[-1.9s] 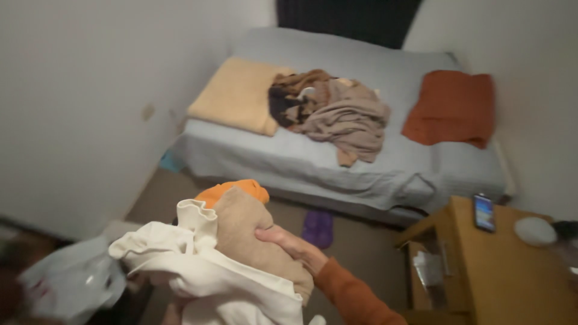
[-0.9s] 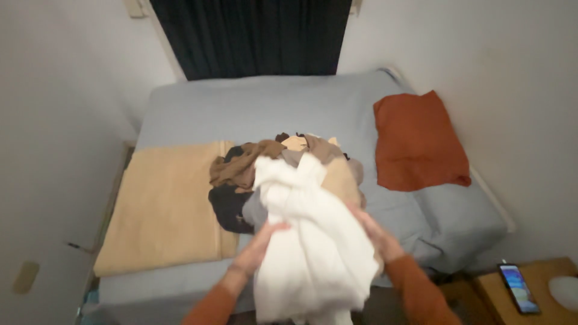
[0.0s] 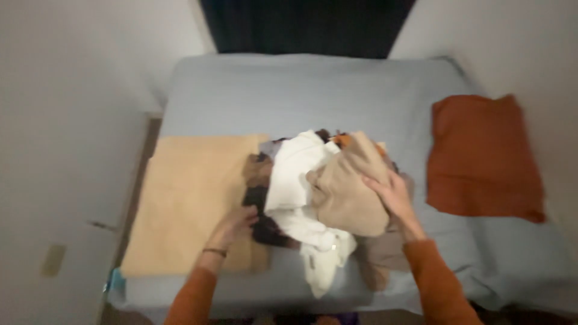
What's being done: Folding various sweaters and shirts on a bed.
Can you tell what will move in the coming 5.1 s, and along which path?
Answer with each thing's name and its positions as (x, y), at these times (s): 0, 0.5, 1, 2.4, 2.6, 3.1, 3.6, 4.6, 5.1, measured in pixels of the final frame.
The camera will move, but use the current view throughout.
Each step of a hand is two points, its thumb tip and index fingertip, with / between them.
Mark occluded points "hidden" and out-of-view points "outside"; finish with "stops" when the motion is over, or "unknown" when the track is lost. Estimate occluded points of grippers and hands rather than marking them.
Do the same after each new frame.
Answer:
beige knit sweater: (350, 188) (274, 213) (293, 209) (289, 151) (262, 137) (205, 176) (141, 180) (115, 227) (172, 204)
folded tan blanket: (194, 200) (194, 200) (196, 160) (185, 195) stops
left hand: (248, 217)/(251, 211) (178, 263)/(183, 249) (196, 152)/(201, 139) (245, 131)/(270, 143) (225, 128)/(243, 121) (144, 92)/(148, 64) outside (106, 125)/(112, 115) (137, 87)/(143, 72)
right hand: (362, 180)/(366, 171) (290, 202)/(294, 193) (307, 208)/(312, 202) (323, 157)/(314, 139) (303, 168)/(296, 151) (298, 156)/(298, 147) (198, 211)/(196, 181) (147, 127)/(161, 109) (117, 84)/(118, 45)

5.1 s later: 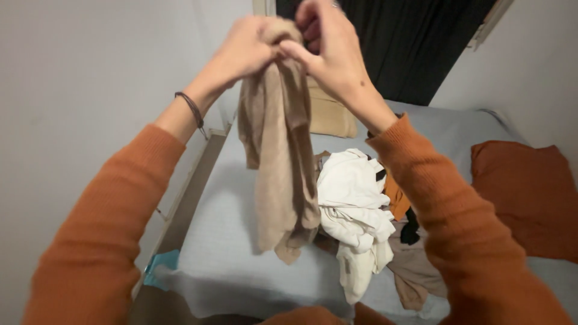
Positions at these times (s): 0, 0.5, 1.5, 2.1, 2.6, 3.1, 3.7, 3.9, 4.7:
beige knit sweater: (282, 144) (287, 149) (333, 182) (324, 157) (327, 133) (342, 114) (349, 142) (348, 169) (318, 196)
right hand: (285, 50)/(298, 25) (330, 149)/(328, 143) (377, 154)/(389, 147) (401, 123)/(405, 122) (455, 77)/(451, 77) (476, 60)/(464, 68) (479, 56)/(454, 58) (455, 69)/(435, 76) (346, 152)/(357, 147)

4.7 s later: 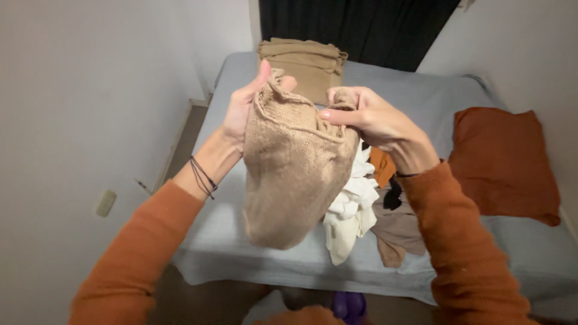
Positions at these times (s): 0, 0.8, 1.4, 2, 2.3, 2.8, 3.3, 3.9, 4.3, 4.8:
beige knit sweater: (294, 167) (284, 199) (224, 131) (224, 185) (226, 205) (231, 187) stops
left hand: (266, 58)/(270, 101) (267, 129)/(275, 115) (226, 96)/(234, 99) (220, 202)/(226, 199) (220, 230)/(228, 228) (219, 169)/(215, 168) (229, 193)/(231, 198) (227, 188)/(222, 184) (233, 213)/(231, 196) (276, 175)/(274, 169)
right hand: (322, 120)/(334, 115) (289, 124)/(286, 131) (237, 82)/(236, 87) (227, 194)/(229, 195) (230, 229)/(229, 235) (258, 172)/(271, 171) (256, 189)/(253, 191) (255, 193)/(262, 193) (245, 214)/(250, 197) (300, 198)/(299, 192)

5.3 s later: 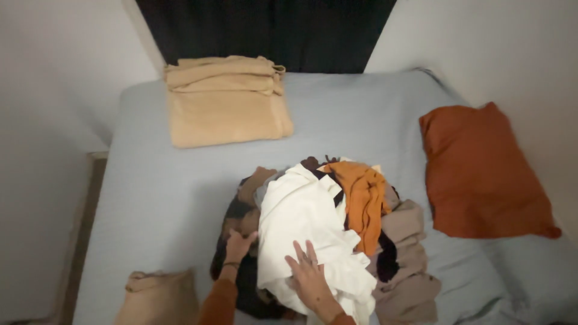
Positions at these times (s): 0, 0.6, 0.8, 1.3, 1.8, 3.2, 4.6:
brown ribbed sweater: (246, 212) (235, 138) (241, 79) (294, 293) (314, 259) (300, 195) (268, 135)
left hand: (255, 233)/(233, 227) (228, 80)/(238, 79) (266, 36)/(266, 16) (255, 147)/(317, 115) unknown
right hand: (294, 283)/(286, 256) (323, 231)/(317, 214) (317, 182)/(321, 164) (367, 213)/(312, 111) (444, 264)/(470, 263) (512, 52)/(486, 69) outside

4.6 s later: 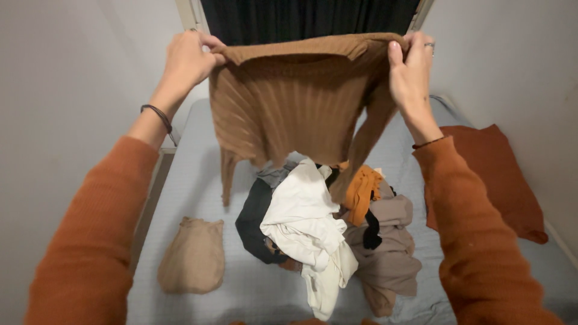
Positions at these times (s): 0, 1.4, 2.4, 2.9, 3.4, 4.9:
brown ribbed sweater: (298, 104) (328, 161) (291, 146) (305, 175) (307, 144) (312, 185)
left hand: (222, 56)/(221, 53) (290, 62)/(320, 67) (274, 67)/(291, 72) (270, 146)/(300, 144) (280, 75)/(298, 73) (306, 183)/(313, 150)
right hand: (394, 43)/(405, 43) (381, 40)/(370, 52) (319, 139)/(307, 115) (324, 109)/(314, 103) (327, 132)/(319, 107) (345, 125)/(331, 129)

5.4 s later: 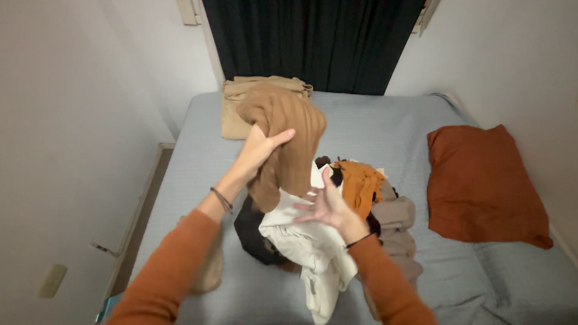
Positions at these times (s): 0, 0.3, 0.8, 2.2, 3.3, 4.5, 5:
brown ribbed sweater: (284, 140) (296, 181) (281, 186) (308, 120) (341, 173) (306, 170) (321, 136)
left hand: (293, 134)/(289, 116) (285, 174)/(285, 157) (260, 170)/(274, 165) (227, 82)/(221, 70) (314, 101)/(327, 73) (290, 100)/(309, 107) (251, 182)/(277, 224)
right hand: (325, 167)/(303, 186) (310, 170)/(283, 172) (306, 174)/(294, 170) (406, 77)/(414, 71) (391, 59)/(385, 76) (322, 162)/(309, 147) (320, 143)/(317, 130)

